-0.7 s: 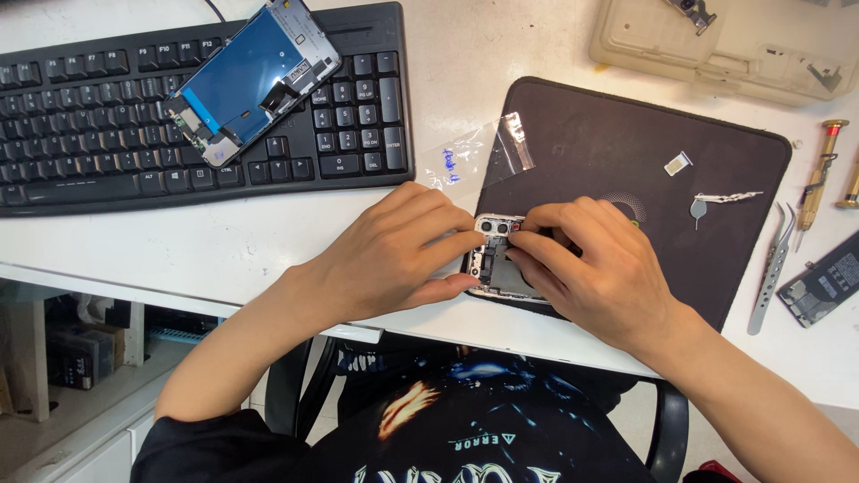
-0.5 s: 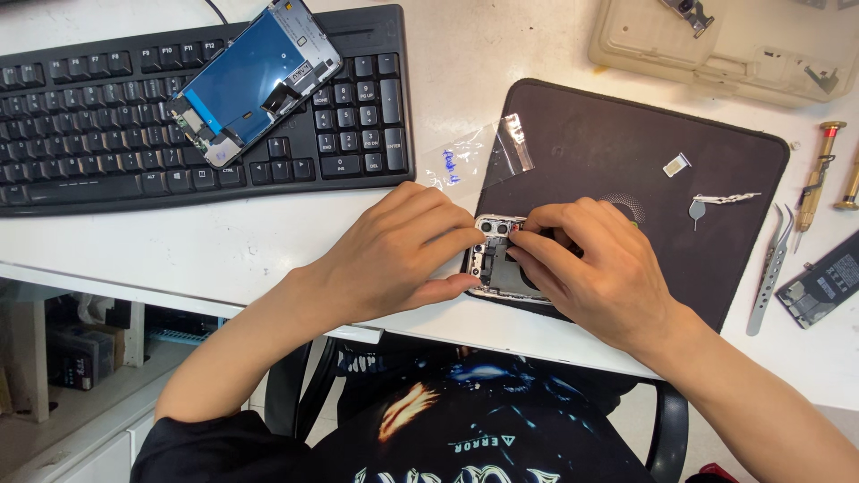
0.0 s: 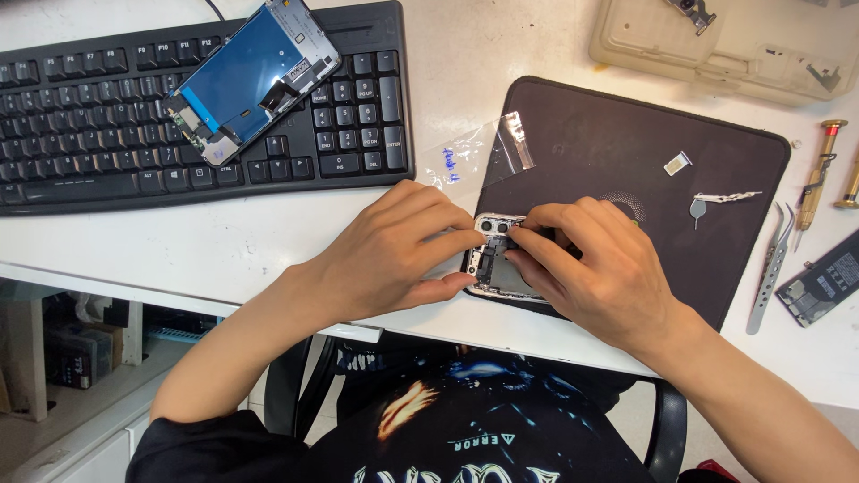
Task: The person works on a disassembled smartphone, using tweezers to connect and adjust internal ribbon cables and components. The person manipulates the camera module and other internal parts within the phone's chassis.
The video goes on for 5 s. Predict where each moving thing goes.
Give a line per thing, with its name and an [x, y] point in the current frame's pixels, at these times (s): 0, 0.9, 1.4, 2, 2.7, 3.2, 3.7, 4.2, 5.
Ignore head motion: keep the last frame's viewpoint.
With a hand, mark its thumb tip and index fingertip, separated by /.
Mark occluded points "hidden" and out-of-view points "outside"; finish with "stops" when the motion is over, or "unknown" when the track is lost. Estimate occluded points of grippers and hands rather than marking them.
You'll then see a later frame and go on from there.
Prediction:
left hand: [468, 288]/[477, 244] [465, 287]/[478, 244] [468, 285]/[474, 245] [466, 286]/[474, 245] [467, 284]/[474, 245] [464, 281]/[473, 246] [463, 283]/[469, 242] [467, 287]/[457, 266] [464, 285]/[456, 268]
right hand: [512, 258]/[517, 235] [512, 275]/[499, 246] [511, 265]/[502, 243] [517, 262]/[500, 243] [515, 258]/[505, 237] [503, 259]/[502, 232] [508, 257]/[507, 236] stops

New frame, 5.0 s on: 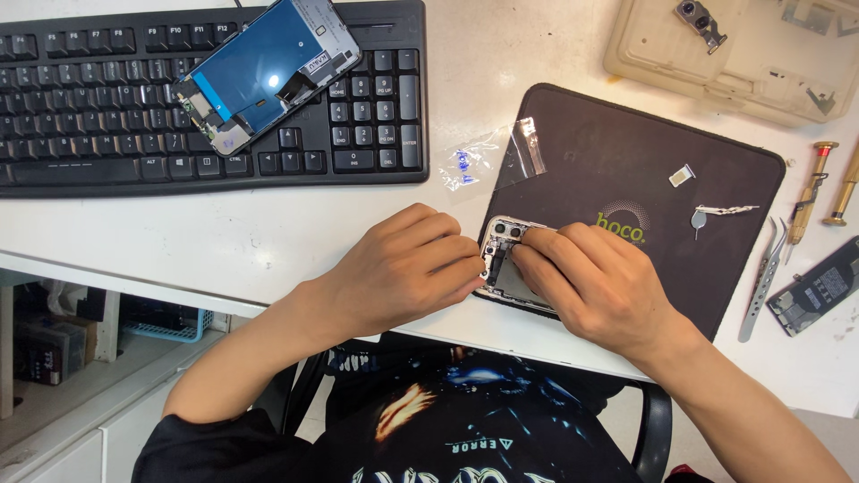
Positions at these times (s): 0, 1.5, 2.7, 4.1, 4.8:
left hand: [478, 286]/[471, 268] [478, 301]/[473, 270] [488, 300]/[473, 275] stops
right hand: [519, 263]/[522, 242] [494, 278]/[509, 257] [495, 277]/[504, 233] [497, 270]/[508, 235] [500, 272]/[508, 231]

